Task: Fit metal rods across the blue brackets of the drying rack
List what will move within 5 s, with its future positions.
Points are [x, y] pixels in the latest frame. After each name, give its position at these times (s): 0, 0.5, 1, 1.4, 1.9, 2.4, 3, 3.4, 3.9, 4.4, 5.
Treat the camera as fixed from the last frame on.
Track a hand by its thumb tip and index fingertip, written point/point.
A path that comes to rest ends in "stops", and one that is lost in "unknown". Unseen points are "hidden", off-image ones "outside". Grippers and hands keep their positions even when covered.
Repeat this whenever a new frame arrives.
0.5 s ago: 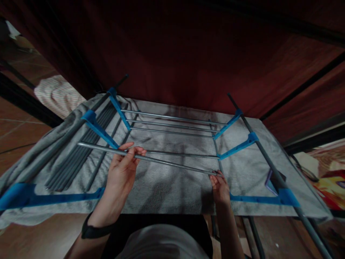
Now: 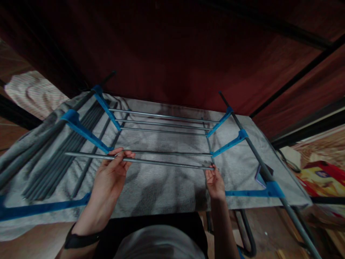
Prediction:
silver metal rod: [148, 162] [151, 163] [157, 166] [165, 166] [170, 166] [168, 166] [166, 163] [156, 157] [145, 153] [139, 138] [164, 127]
left hand: [124, 153]/[121, 151] [125, 155]/[122, 154] [129, 159]/[125, 157] [132, 160]/[128, 161] [140, 164]/[135, 163] [145, 165]/[140, 163] [151, 158]/[147, 157] [153, 152]/[150, 150] [152, 150]/[149, 146] [155, 142]/[151, 132] [176, 156]/[176, 147]
right hand: [215, 167]/[214, 167] [216, 168]/[216, 170] [217, 168]/[215, 167] [214, 167]/[213, 163] [202, 168]/[205, 164] [199, 168]/[201, 167] [197, 170]/[199, 168] [187, 171]/[188, 170] [177, 178]/[172, 177] [187, 174]/[185, 172] [192, 172]/[192, 170]

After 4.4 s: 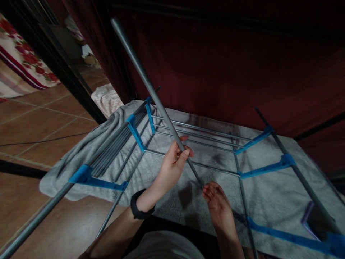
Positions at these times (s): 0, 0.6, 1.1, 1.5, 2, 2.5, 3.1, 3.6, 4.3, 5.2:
silver metal rod: [179, 143] [197, 137] [210, 130] [197, 152] [186, 171] [189, 178] [203, 180] [199, 179] [189, 175] [185, 175]
left hand: [193, 150]/[188, 140] [205, 167]/[206, 158] [195, 163]/[197, 157] [179, 167]/[182, 162] [169, 173]/[177, 171] [169, 177]/[176, 175] [154, 167]/[157, 166] [153, 164]/[149, 160] [147, 160]/[143, 163] [143, 159]/[143, 159]
right hand: [213, 188]/[211, 185] [219, 188]/[218, 185] [222, 188]/[222, 185] [222, 185]/[222, 182] [226, 182]/[226, 177] [231, 187]/[232, 187] [240, 191]/[240, 191] unknown

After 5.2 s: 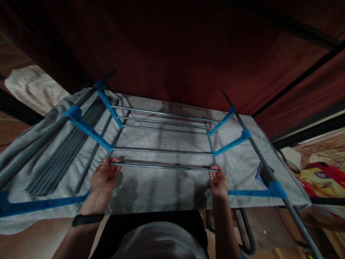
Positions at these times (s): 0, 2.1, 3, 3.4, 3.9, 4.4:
silver metal rod: [163, 167] [170, 167] [170, 168] [169, 167] [169, 161] [171, 165]
left hand: [111, 160]/[110, 161] [145, 165]/[140, 165] [148, 162]/[143, 168] [139, 161]/[136, 165] [113, 158]/[105, 161] [121, 157]/[120, 163]
right hand: [220, 170]/[219, 169] [198, 170]/[200, 170] [180, 171]/[182, 170] [177, 169]/[180, 168] [182, 165]/[184, 165] [180, 167]/[182, 166]

